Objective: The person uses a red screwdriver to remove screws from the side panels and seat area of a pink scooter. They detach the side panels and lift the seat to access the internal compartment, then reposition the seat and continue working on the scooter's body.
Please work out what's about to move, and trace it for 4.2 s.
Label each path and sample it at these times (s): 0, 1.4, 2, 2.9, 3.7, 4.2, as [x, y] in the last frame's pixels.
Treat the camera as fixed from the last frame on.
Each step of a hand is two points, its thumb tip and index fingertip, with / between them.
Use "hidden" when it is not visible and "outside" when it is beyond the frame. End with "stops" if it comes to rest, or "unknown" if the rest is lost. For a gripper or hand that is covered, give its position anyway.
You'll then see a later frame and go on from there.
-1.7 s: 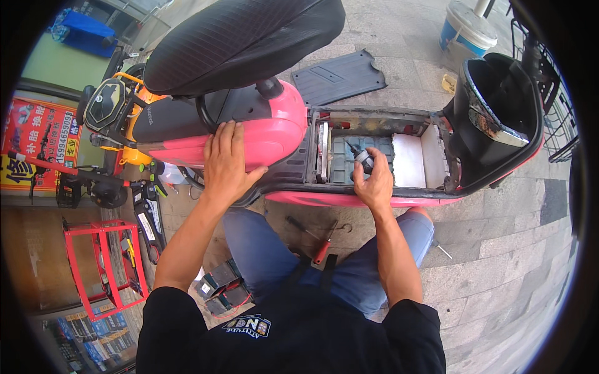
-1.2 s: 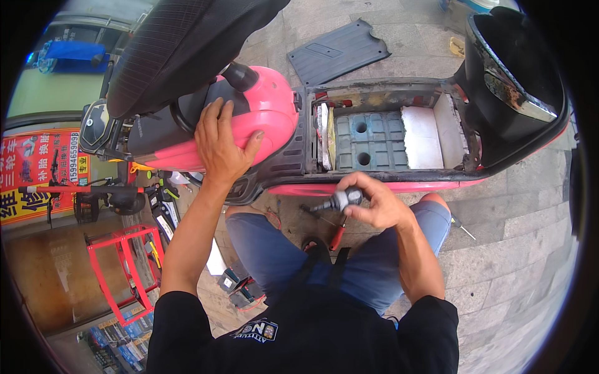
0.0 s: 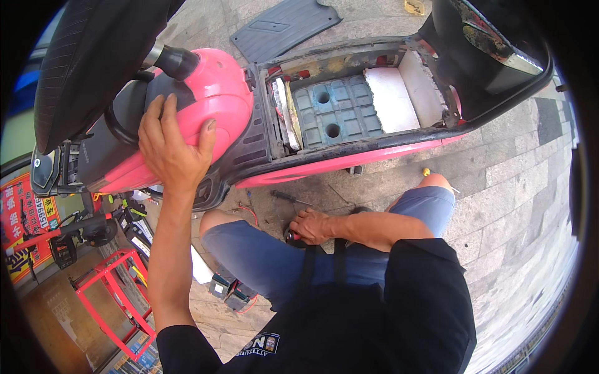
red-handled screwdriver: [296, 236] [302, 34] [301, 36] [298, 31] [301, 26] [304, 32]
right hand: [304, 238]/[297, 229] [336, 15]/[353, 6] [354, 2]/[335, 6] outside/[328, 8] outside [348, 4]/[336, 4]

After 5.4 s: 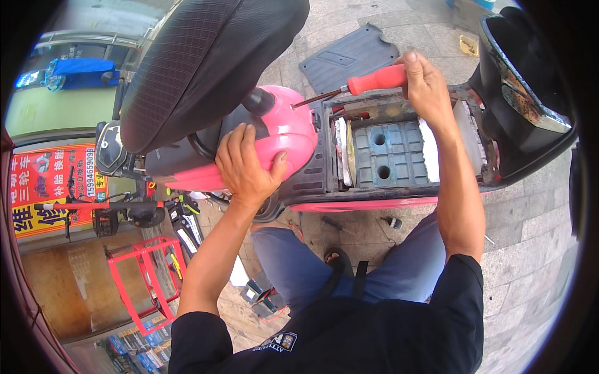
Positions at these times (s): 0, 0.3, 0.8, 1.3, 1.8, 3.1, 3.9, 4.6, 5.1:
red-handled screwdriver: [365, 84] [365, 85] [366, 85] [366, 83] [367, 85] [362, 88] [369, 88] [412, 128] [435, 127]
small silver screw: [292, 107] [293, 107] [292, 107] [293, 107] [293, 106] hidden hidden [295, 148] hidden
right hand: [404, 64]/[397, 63] [405, 68]/[396, 68] [406, 65]/[399, 55] [399, 68]/[393, 61] [406, 64]/[396, 59] [394, 75]/[394, 66] [402, 79]/[400, 72] [443, 126]/[442, 121] [461, 132]/[462, 126]

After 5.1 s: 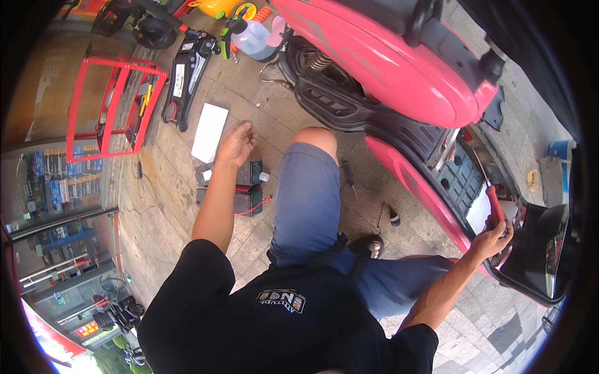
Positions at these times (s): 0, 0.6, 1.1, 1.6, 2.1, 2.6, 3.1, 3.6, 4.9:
red-handled screwdriver: [493, 198] [491, 196] [490, 196] [490, 200] [490, 221] [383, 211] [366, 202] [373, 208] [362, 207]
stubby black and grey ratchet driver: [394, 218] [394, 218] [394, 218] [394, 218] [394, 218] [394, 218] [394, 218] hidden [474, 78]
left hand: [248, 123]/[249, 123] [297, 194]/[298, 195] [287, 109]/[288, 106] [464, 116]/[489, 85] [468, 107]/[482, 81] [419, 23]/outside [415, 25]/outside [423, 24]/outside [425, 30]/outside
right hand: [504, 222]/[505, 218] [510, 215]/[511, 216] [498, 216]/[500, 214] [490, 214]/[494, 211] [492, 242]/[494, 235] [385, 212]/[386, 214] [364, 209]/[371, 205] [379, 216]/[384, 211] [487, 94]/[493, 60]

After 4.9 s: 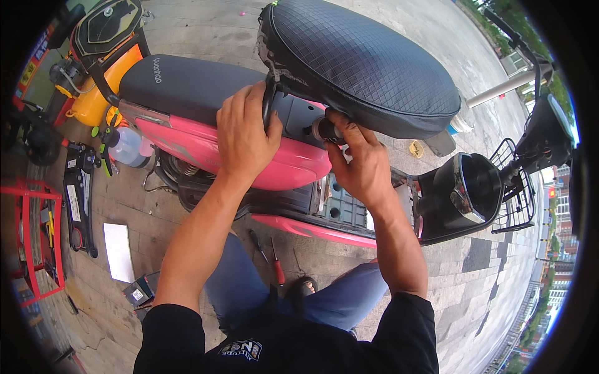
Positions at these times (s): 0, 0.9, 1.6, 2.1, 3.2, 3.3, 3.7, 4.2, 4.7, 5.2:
stubby black and grey ratchet driver: [324, 130] hidden hidden hidden [319, 134] [308, 126] [321, 120] [337, 118] stops
left hand: [271, 113]/[261, 83] [270, 116]/[260, 81] [263, 125]/[250, 91] [274, 130]/[255, 92] [270, 113]/[264, 79] [271, 112]/[266, 77] [276, 107]/[268, 75] [279, 105]/[271, 73] [284, 103]/[273, 74] [283, 103]/[272, 75]
right hand: [337, 144]/[336, 114] [334, 141]/[334, 121] [336, 158]/[335, 137] [332, 157]/[330, 134] [305, 127]/[313, 109] [299, 126]/[306, 104] [306, 129]/[318, 102] [326, 117]/[326, 101] [327, 117]/[336, 97] [330, 124]/[330, 95]

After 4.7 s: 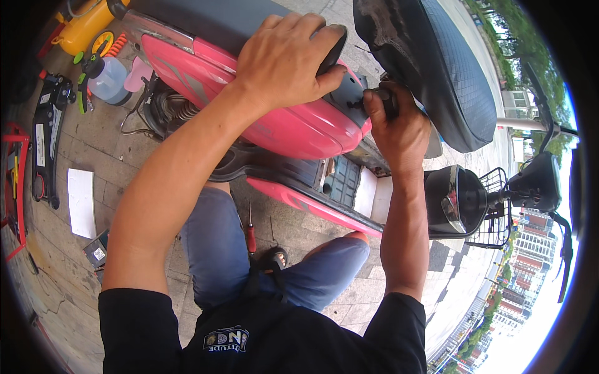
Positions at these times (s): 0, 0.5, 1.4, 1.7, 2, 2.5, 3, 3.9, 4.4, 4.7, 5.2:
stubby black and grey ratchet driver: [376, 103] [375, 101] [393, 173] [394, 198] [390, 124] [375, 96] [371, 92] [369, 98] [370, 95] [369, 94] [365, 88]
left hand: [337, 66]/[338, 33] [338, 67]/[338, 33] [373, 175]/[369, 165] [374, 192]/[371, 198] [347, 92]/[344, 73] [331, 59]/[327, 26] [330, 63]/[324, 32] stops
right hand: [373, 97]/[387, 80] [376, 105]/[385, 77] [391, 191]/[416, 154] [385, 219]/[415, 183] [387, 134]/[405, 113] [369, 98]/[382, 89] [364, 98]/[376, 81] [371, 95]/[380, 78] [361, 96]/[381, 80] [359, 99]/[372, 74] [358, 92]/[367, 72]

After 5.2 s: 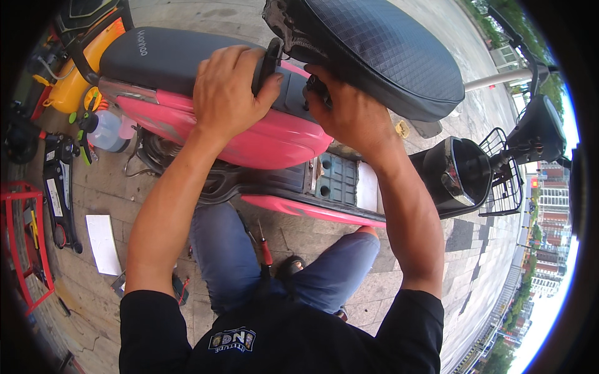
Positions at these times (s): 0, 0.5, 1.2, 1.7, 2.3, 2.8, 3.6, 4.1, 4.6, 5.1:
stubby black and grey ratchet driver: [314, 89] [320, 91] [313, 92] [318, 88] [318, 89] [316, 91] [320, 94] [327, 91] [319, 86] [318, 85]
right hand: [308, 95]/[312, 72] [315, 90]/[314, 71] [309, 92]/[312, 74] [302, 94]/[319, 71] [313, 90]/[318, 73] [310, 93]/[316, 78] [323, 94]/[321, 81] [308, 92]/[331, 77] [315, 91]/[327, 76] [318, 90]/[321, 69]

